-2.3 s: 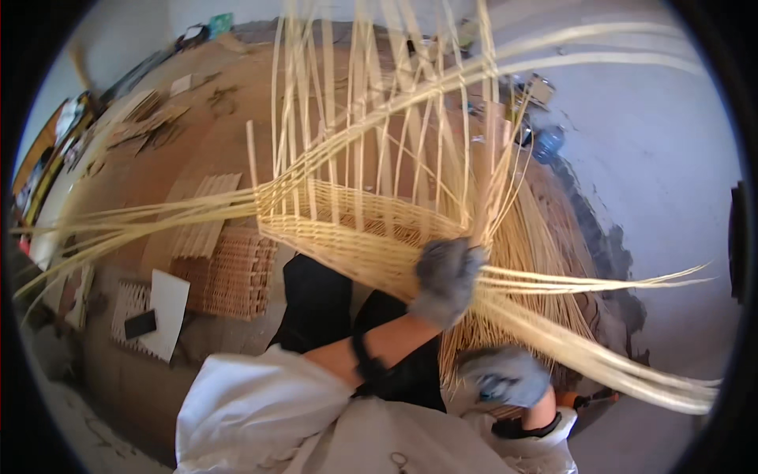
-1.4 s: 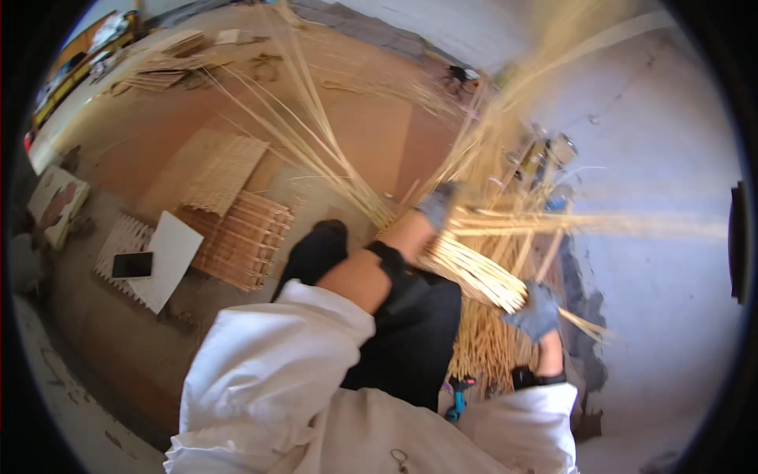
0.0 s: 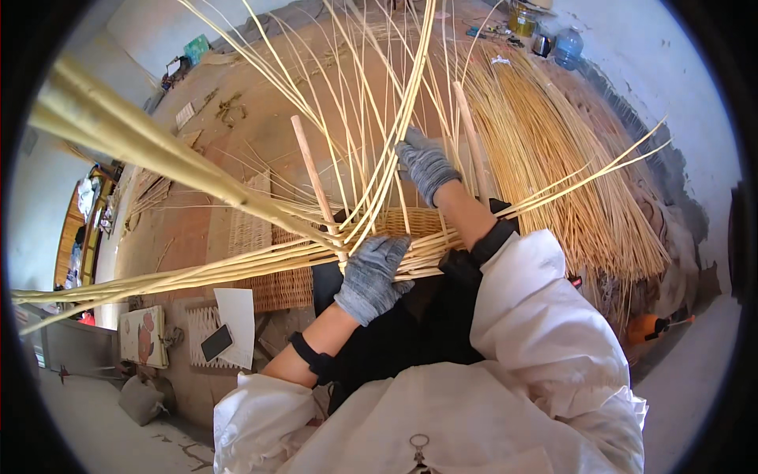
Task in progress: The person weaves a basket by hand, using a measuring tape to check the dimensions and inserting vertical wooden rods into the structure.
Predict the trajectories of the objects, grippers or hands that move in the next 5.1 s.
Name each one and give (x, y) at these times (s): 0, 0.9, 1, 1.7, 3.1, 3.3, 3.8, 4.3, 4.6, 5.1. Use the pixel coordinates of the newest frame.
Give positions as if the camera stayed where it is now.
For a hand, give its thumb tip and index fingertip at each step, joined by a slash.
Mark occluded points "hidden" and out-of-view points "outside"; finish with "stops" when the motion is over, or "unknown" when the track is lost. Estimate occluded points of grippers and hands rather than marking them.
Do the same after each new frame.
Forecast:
left hand: (407, 283)/(407, 239) (430, 286)/(422, 237) (436, 287)/(429, 237) (446, 275)/(446, 239) (315, 206)/(335, 219) (315, 204)/(332, 220) (317, 207)/(332, 233) (308, 205)/(327, 216) (289, 240)/(303, 239) (377, 248)/(368, 247)
right hand: (397, 144)/(394, 141) (405, 174)/(406, 173) (418, 174)/(417, 174) (431, 161)/(434, 166) (426, 202)/(438, 204) (422, 159)/(424, 169) (365, 160)/(355, 148) (404, 208)/(399, 215) (445, 206)/(438, 236) (423, 211)/(420, 224)

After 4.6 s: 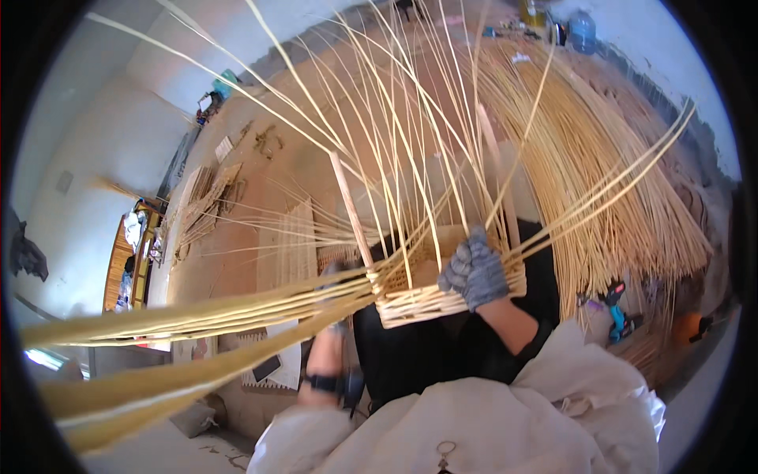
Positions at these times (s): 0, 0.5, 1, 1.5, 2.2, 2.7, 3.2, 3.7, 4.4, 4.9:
partly woven wicker basket: (441, 278) (437, 277) (439, 278) (439, 282) (434, 273) (433, 270) (429, 271) (445, 262) (468, 246) (451, 269)
tape measure: hidden hidden hidden hidden hidden hidden hidden (609, 338) (586, 339) (567, 339)
left hand: (333, 274)/(346, 271) (415, 275)/(408, 274) (421, 270)/(410, 280) (433, 270)/(405, 274) (481, 297)/(464, 263) (478, 269)/(463, 265) (488, 267)/(451, 241) (493, 324)/(469, 278) (509, 324)/(491, 290) (544, 340)/(544, 317)
right hand: (475, 232)/(469, 262) (453, 240)/(451, 252) (402, 203)/(382, 176) (502, 223)/(482, 229) (573, 232)/(565, 233) (553, 185)/(551, 184) (570, 153)/(565, 161) (671, 321)/(660, 315) (554, 363)/(555, 361) (545, 341)/(554, 330)

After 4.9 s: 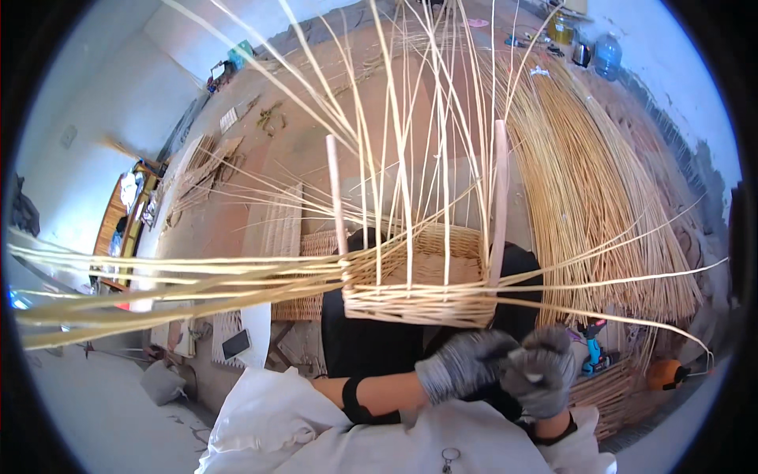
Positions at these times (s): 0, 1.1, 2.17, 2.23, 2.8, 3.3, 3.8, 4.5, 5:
tape measure: (532, 372) (524, 149) (537, 151) (537, 151) (531, 153) (534, 150) (531, 149) (543, 361) hidden
left hand: (506, 369)/(511, 345) (346, 167)/(338, 152) (340, 169)/(332, 159) (340, 170)/(332, 160) (341, 171)/(334, 160) (341, 171)/(332, 158) (418, 349)/(423, 346) (499, 255)/(475, 250) (505, 257)/(477, 257)
right hand: (507, 370)/(517, 362) (521, 149)/(522, 146) (510, 146)/(505, 143) (511, 146)/(505, 142) (504, 145)/(503, 148) (506, 148)/(502, 146) (506, 145)/(501, 138) (527, 361)/(537, 352) (557, 244)/(560, 261)

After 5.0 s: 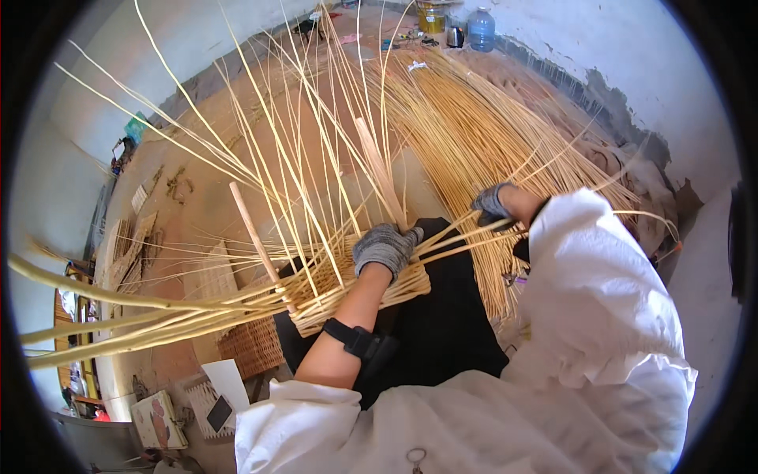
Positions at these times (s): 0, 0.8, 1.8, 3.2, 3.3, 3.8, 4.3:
left hand: (422, 233)/(399, 244) (444, 256)/(407, 237) (435, 301)/(420, 255) (438, 295)/(417, 255) (489, 286)/(467, 243) (498, 262)/(494, 256) (332, 248)/(317, 243)
right hand: (469, 206)/(478, 220) (415, 226)/(408, 219) (367, 167)/(374, 176) (407, 246)/(416, 242) (419, 239)/(410, 240) (409, 244)/(413, 237) (404, 271)/(411, 248)

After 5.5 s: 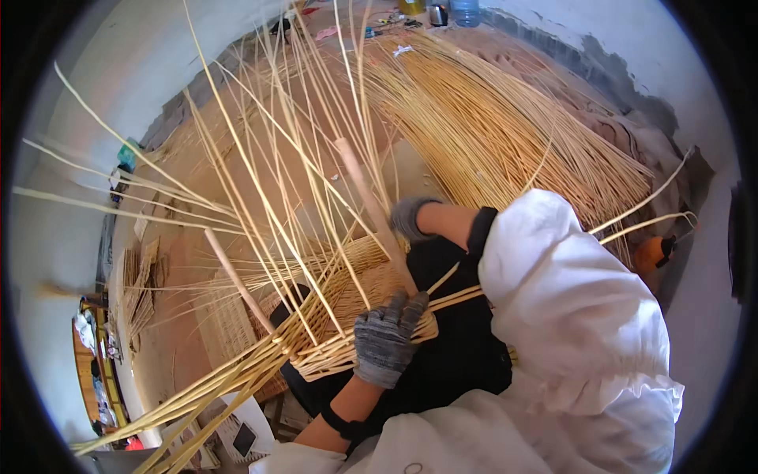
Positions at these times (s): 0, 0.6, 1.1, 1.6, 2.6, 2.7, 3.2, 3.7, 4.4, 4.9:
partly woven wicker basket: (355, 308) (333, 341) (323, 343) (356, 306) (355, 321) (358, 309) (364, 307) (336, 337) (368, 311) (359, 313)
left hand: (416, 338)/(426, 297) (322, 348)/(297, 342) (346, 311)/(320, 306) (314, 289)/(311, 280) (308, 329)/(281, 328) (353, 382)/(299, 367) (363, 292)/(348, 289) (306, 348)/(285, 342) (335, 346)/(311, 320) (341, 296)/(331, 304)
right hand: (409, 235)/(408, 231) (341, 345)/(344, 335) (277, 369)/(289, 359) (373, 249)/(375, 266) (407, 248)/(410, 261) (408, 237)/(410, 247) (357, 207)/(353, 177) (321, 348)/(334, 326) (416, 248)/(416, 243) (321, 233)/(309, 212)

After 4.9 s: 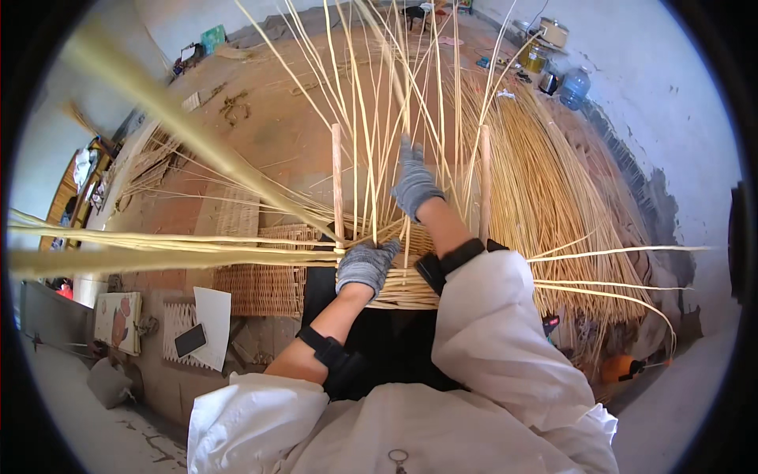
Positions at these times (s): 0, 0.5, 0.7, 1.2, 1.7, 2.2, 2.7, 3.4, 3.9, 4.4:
left hand: (394, 248)/(375, 252) (440, 222)/(402, 198) (469, 262)/(444, 257) (464, 248)/(434, 241) (325, 231)/(331, 231) (353, 190)/(380, 196) (389, 248)/(376, 235) (368, 269)/(347, 238) (415, 244)/(401, 232) (430, 242)/(405, 236)
right hand: (415, 188)/(415, 167) (500, 238)/(494, 241) (516, 221)/(528, 206) (474, 158)/(477, 109) (394, 267)/(398, 259) (436, 234)/(426, 258) (402, 193)/(401, 168) (475, 221)/(472, 223) (487, 230)/(486, 229) (518, 229)/(515, 226)

